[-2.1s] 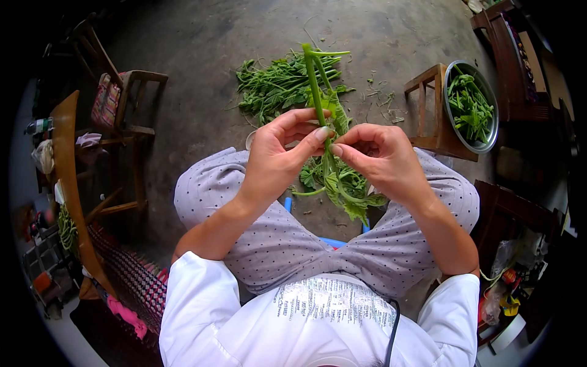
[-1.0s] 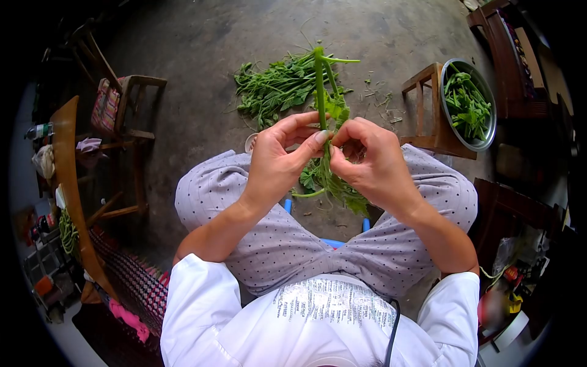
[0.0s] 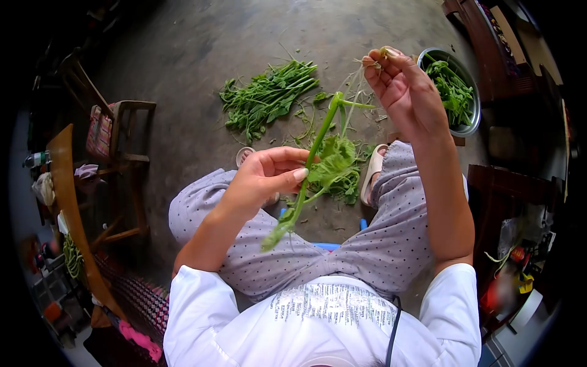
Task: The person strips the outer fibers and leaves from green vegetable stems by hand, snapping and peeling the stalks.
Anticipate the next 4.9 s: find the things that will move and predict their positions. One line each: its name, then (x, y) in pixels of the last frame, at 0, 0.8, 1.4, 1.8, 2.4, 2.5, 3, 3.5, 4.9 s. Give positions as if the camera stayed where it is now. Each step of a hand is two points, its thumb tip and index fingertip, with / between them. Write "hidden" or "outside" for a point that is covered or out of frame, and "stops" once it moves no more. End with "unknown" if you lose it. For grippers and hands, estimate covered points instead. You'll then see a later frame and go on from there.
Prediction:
leafy green vegetable stem: (310, 163) (283, 154) (307, 157) (306, 157) (297, 158) (298, 161) (269, 147) (276, 132) (275, 145)
left hand: (303, 172)/(312, 156) (280, 160)/(285, 140) (301, 175)/(308, 152) (299, 173)/(309, 150) (289, 165)/(304, 147) (288, 170)/(304, 153) (256, 167)/(275, 143) (299, 130)/(309, 126) (309, 149)/(299, 154)
right hand: (398, 54)/(383, 51) (503, 69)/(487, 53) (329, 105)/(332, 87) (340, 94)/(340, 85) (343, 100)/(340, 89) (345, 101)/(342, 90) (422, 58)/(430, 44) (345, 110)/(344, 94) (353, 95)/(347, 90)

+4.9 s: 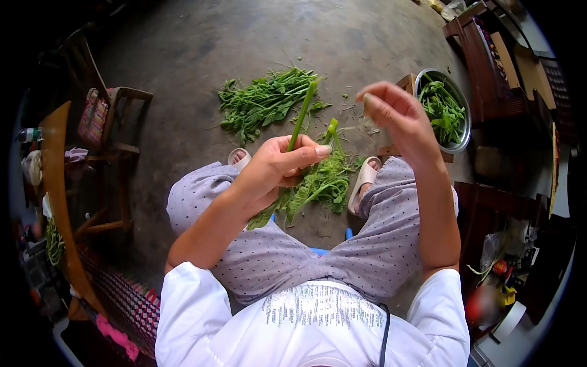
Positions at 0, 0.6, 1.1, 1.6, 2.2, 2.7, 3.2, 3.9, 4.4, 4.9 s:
leafy green vegetable stem: (293, 142) (287, 140) (290, 136) (286, 131) (295, 134) (294, 131) (307, 122) (294, 133) (300, 139) (310, 135)
left hand: (325, 149)/(314, 154) (320, 130)/(318, 136) (316, 124)/(321, 136) (309, 118)/(311, 137) (316, 122)/(320, 143) (315, 132)/(310, 146) (327, 113)/(333, 129) (288, 94)/(314, 100) (284, 99)/(309, 97) (301, 123)/(306, 128)
right hand: (369, 105)/(362, 100) (332, 149)/(334, 140) (330, 144)/(331, 135) (328, 138)/(324, 142) (333, 123)/(332, 121) (386, 99)/(377, 94) (425, 124)/(411, 121) (360, 178)/(350, 153) (316, 169)/(319, 151) (327, 146)/(321, 141)

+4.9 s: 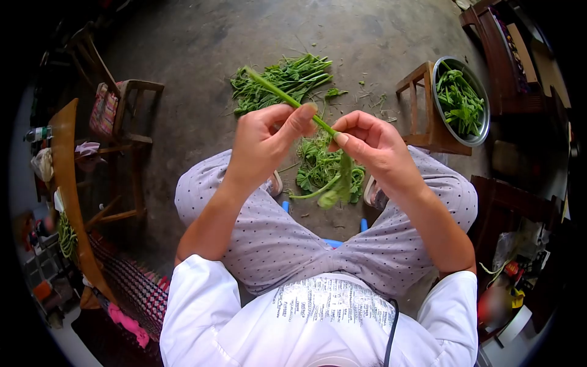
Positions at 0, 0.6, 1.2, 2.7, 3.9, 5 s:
leafy green vegetable stem: (321, 124) (331, 140) (327, 130) (291, 120) (284, 113) (285, 111)
left hand: (311, 110)/(317, 115) (317, 137)/(324, 127) (300, 100)/(325, 92) (234, 73)/(252, 67) (265, 82)/(284, 67) (271, 85)/(283, 68)
right hand: (340, 135)/(334, 130) (345, 147)/(334, 139) (342, 130)/(334, 136) (319, 147)/(316, 131) (361, 114)/(358, 101) (325, 158)/(319, 144)

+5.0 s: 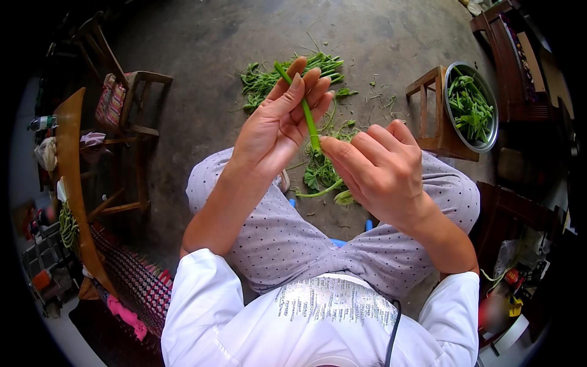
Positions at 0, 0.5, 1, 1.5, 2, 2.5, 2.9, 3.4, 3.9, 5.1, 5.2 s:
leafy green vegetable stem: (305, 108) (309, 112) (312, 118) (293, 108) (300, 116) (329, 129) (323, 127) (337, 131) (296, 107) stops
left hand: (291, 81)/(303, 65) (302, 87)/(316, 66) (307, 94)/(325, 73) (285, 84)/(300, 68) (306, 92)/(318, 86) (363, 148)/(358, 133) (348, 137)/(351, 129) (358, 147)/(358, 141) (316, 102)/(325, 97) (325, 105)/(331, 90) (321, 106)/(326, 87)
right hand: (343, 158)/(338, 143) (334, 159)/(333, 151) (405, 95)/(402, 85) (457, 95)/(452, 82) (411, 108)/(398, 98) (384, 119)/(375, 95) (382, 126)/(383, 130) (380, 135)/(379, 127) (387, 199)/(390, 195) (366, 138)/(360, 125) (371, 131)/(365, 120)

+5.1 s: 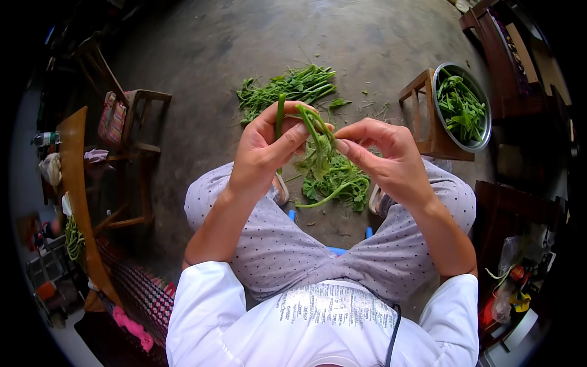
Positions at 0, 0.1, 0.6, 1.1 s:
leafy green vegetable stem: (279, 127) (277, 125) (306, 138) (301, 134)
left hand: (302, 122)/(308, 107) (299, 123)/(304, 104) (318, 136)/(322, 124) (324, 132)/(321, 124)
right hand: (342, 149)/(337, 138) (347, 143)/(342, 133) (350, 144)/(351, 136) (341, 135)/(340, 139)

